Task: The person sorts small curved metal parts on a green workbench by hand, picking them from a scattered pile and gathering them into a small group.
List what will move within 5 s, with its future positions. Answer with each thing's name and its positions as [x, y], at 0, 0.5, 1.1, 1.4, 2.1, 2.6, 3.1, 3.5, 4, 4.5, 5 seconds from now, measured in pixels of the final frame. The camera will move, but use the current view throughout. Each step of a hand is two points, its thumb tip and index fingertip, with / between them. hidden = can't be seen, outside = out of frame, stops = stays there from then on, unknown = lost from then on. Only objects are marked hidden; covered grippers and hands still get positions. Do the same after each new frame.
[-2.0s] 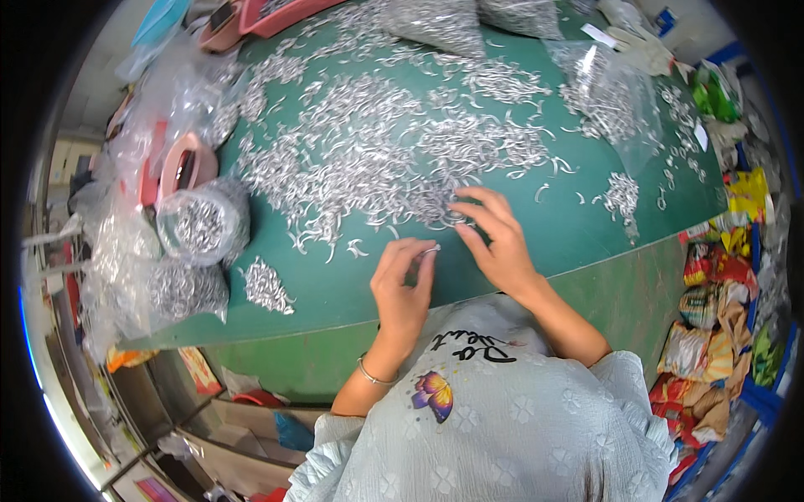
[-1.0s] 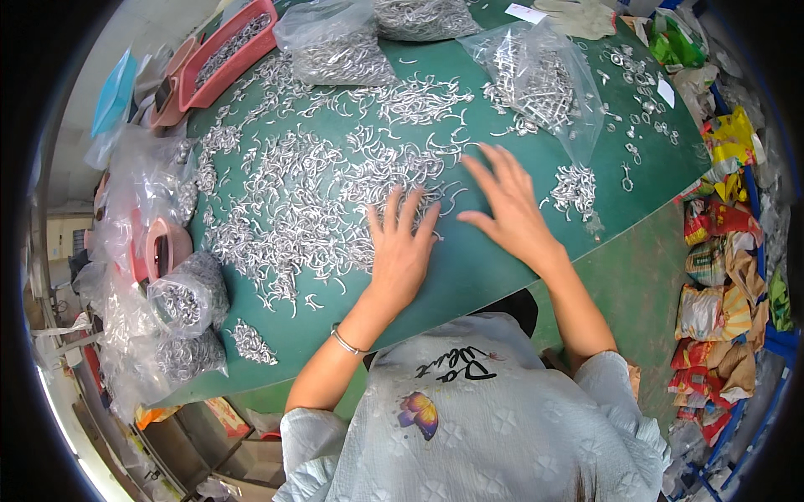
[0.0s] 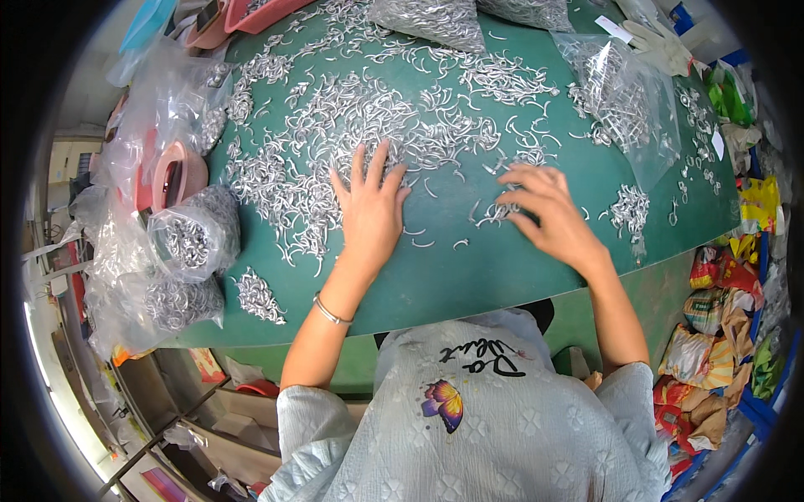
small bunch of curved metal parts: hidden hidden hidden hidden hidden [451, 278] [431, 278] [433, 278] [414, 278] [427, 280] [431, 274]
left hand: [402, 188]/[401, 165] [441, 202]/[455, 178] [375, 189]/[375, 169] [426, 225]/[428, 196] [437, 244]/[445, 220] [442, 268]/[455, 251] [408, 270]/[442, 242] [398, 258]/[441, 239] [429, 281]/[427, 249] [419, 261]/[437, 246] [427, 276]/[439, 245]
right hand: [513, 218]/[506, 201] [489, 203]/[477, 194] [518, 182]/[522, 171] [518, 189]/[522, 178] [488, 177]/[492, 169] [465, 227]/[463, 215] [472, 229]/[470, 224] [468, 246]/[464, 240] [473, 245]/[468, 238] [463, 257]/[462, 250] [457, 237]/[458, 228]

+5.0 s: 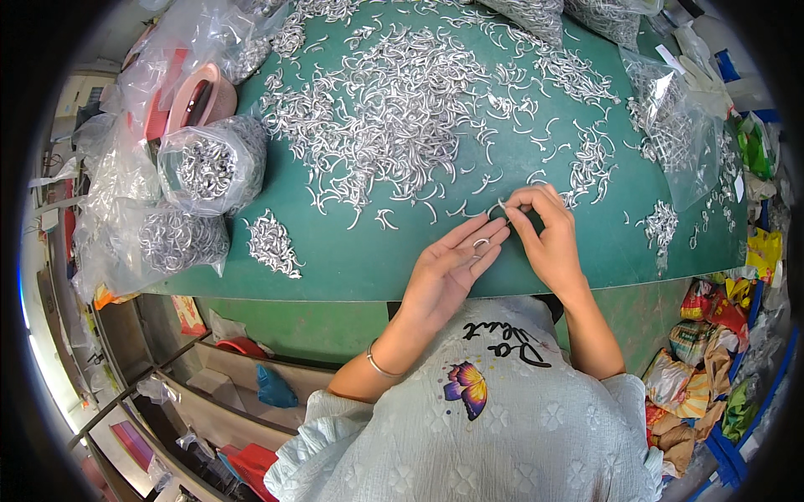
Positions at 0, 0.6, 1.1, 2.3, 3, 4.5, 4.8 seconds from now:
left hand: [477, 248]/[489, 219] [460, 234]/[487, 230] [452, 236]/[487, 216] [539, 262]/[569, 243] [392, 254]/[398, 238] [451, 262]/[463, 253] [337, 247]/[338, 219]
right hand: [510, 215]/[513, 206] [506, 239]/[508, 226] [502, 235]/[502, 224] [582, 221]/[582, 211] [468, 176]/[468, 164] [573, 237]/[581, 232] [587, 205]/[615, 177]

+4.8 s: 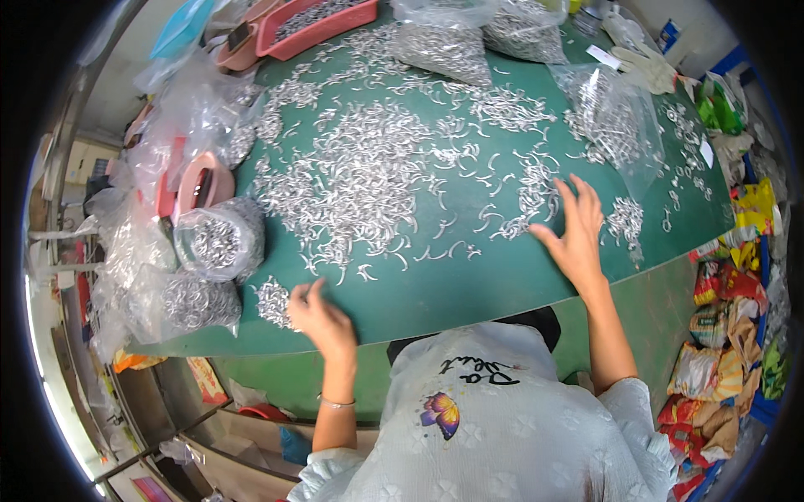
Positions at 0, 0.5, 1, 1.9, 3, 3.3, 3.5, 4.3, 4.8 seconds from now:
small cluster of curved metal parts: hidden hidden hidden [478, 251] [500, 270] stops
left hand: [331, 303]/[328, 278] [404, 233]/[414, 213] [436, 203]/[444, 188] [472, 271]/[475, 245] [499, 289]/[504, 259] [489, 277]/[495, 248] [481, 237]/[490, 210] [513, 272]/[518, 265] [388, 297]/[389, 286]
right hand: [544, 223]/[562, 189] [467, 199]/[463, 184] [516, 231]/[513, 208] [527, 232]/[530, 223] [533, 248]/[535, 242] [537, 245]/[537, 237] [552, 230]/[550, 221] [582, 223]/[584, 212] [534, 248]/[535, 240]

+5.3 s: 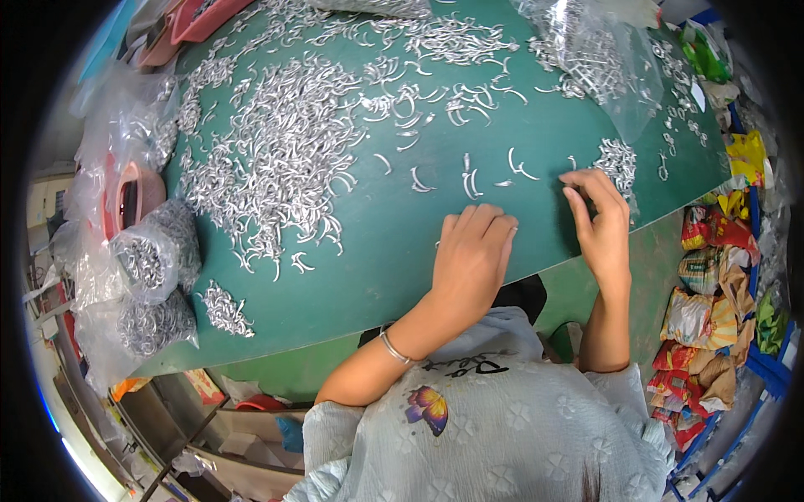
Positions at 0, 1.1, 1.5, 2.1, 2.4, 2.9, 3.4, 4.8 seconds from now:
smartphone in red case: [128, 205] [128, 205] [128, 205] [128, 205] [128, 205] [128, 205] [128, 205] [348, 138]
small cluster of curved metal parts: [458, 239] [458, 239] [458, 239] [441, 249] [350, 296] hidden hidden hidden
left hand: [508, 234]/[512, 223] [434, 191]/[446, 165] [429, 197]/[436, 172] [408, 302]/[409, 279] [340, 331]/[339, 319] [310, 303]/[288, 277] [330, 217]/[307, 171] [271, 242]/[309, 206]
right hand: [571, 190]/[569, 180] [514, 175]/[518, 155] [502, 168]/[504, 161] [442, 258]/[442, 224] [362, 298]/[362, 287] [299, 245]/[266, 213] [394, 152]/[367, 137] [442, 124]/[295, 106]

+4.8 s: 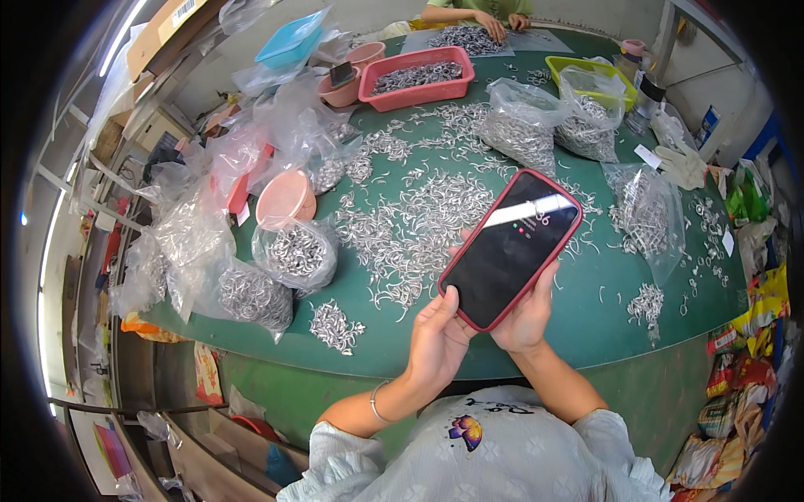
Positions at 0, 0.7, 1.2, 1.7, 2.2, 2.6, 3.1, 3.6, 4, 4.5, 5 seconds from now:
smartphone in red case: [511, 248] [458, 238] [259, 211] [269, 190] [293, 196] [292, 205] stops
handful of curved metal parts: hidden hidden hidden hidden hidden hidden hidden [497, 324] [497, 324] [516, 339] [507, 321]
left hand: [447, 287]/[474, 277] [423, 305]/[438, 283] [233, 216]/[234, 218] [262, 187]/[261, 185] [295, 194]/[289, 180] [455, 293]/[460, 271] [485, 311]/[491, 297] [464, 311]/[468, 289] [479, 335]/[485, 311] [513, 346]/[515, 325] [507, 313]/[514, 308]
right hand: [564, 257]/[494, 220] [535, 236]/[466, 225] [499, 288]/[494, 263] [505, 289]/[502, 264] [472, 260]/[473, 224] [537, 272]/[532, 267] [509, 312]/[509, 301] [517, 307]/[517, 301] [509, 332]/[510, 319] [524, 348]/[527, 335] [559, 305]/[559, 294]

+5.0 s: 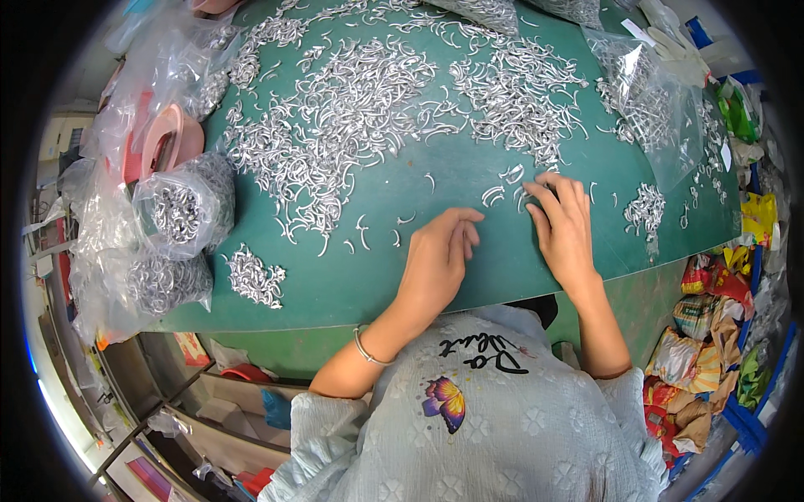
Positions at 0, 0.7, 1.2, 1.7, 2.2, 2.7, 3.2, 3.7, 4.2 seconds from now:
handful of curved metal parts: [466, 231] [444, 197] [456, 211] [469, 226] [461, 232] [493, 342] [497, 333] [496, 327] [481, 337]
left hand: [465, 224]/[475, 215] [464, 198]/[462, 186] [474, 203]/[469, 195] [452, 198]/[476, 208] [444, 194]/[467, 193] [505, 342]/[533, 340] [520, 338]/[521, 346] [488, 282]/[524, 303] [494, 339]/[494, 333]
right hand: [535, 205]/[535, 191] [526, 191]/[533, 180] [545, 189]/[547, 188] [492, 213]/[501, 203] [479, 232]/[476, 216] [499, 213]/[484, 200] [525, 183]/[514, 166] [493, 301]/[489, 283] [544, 175]/[545, 149]

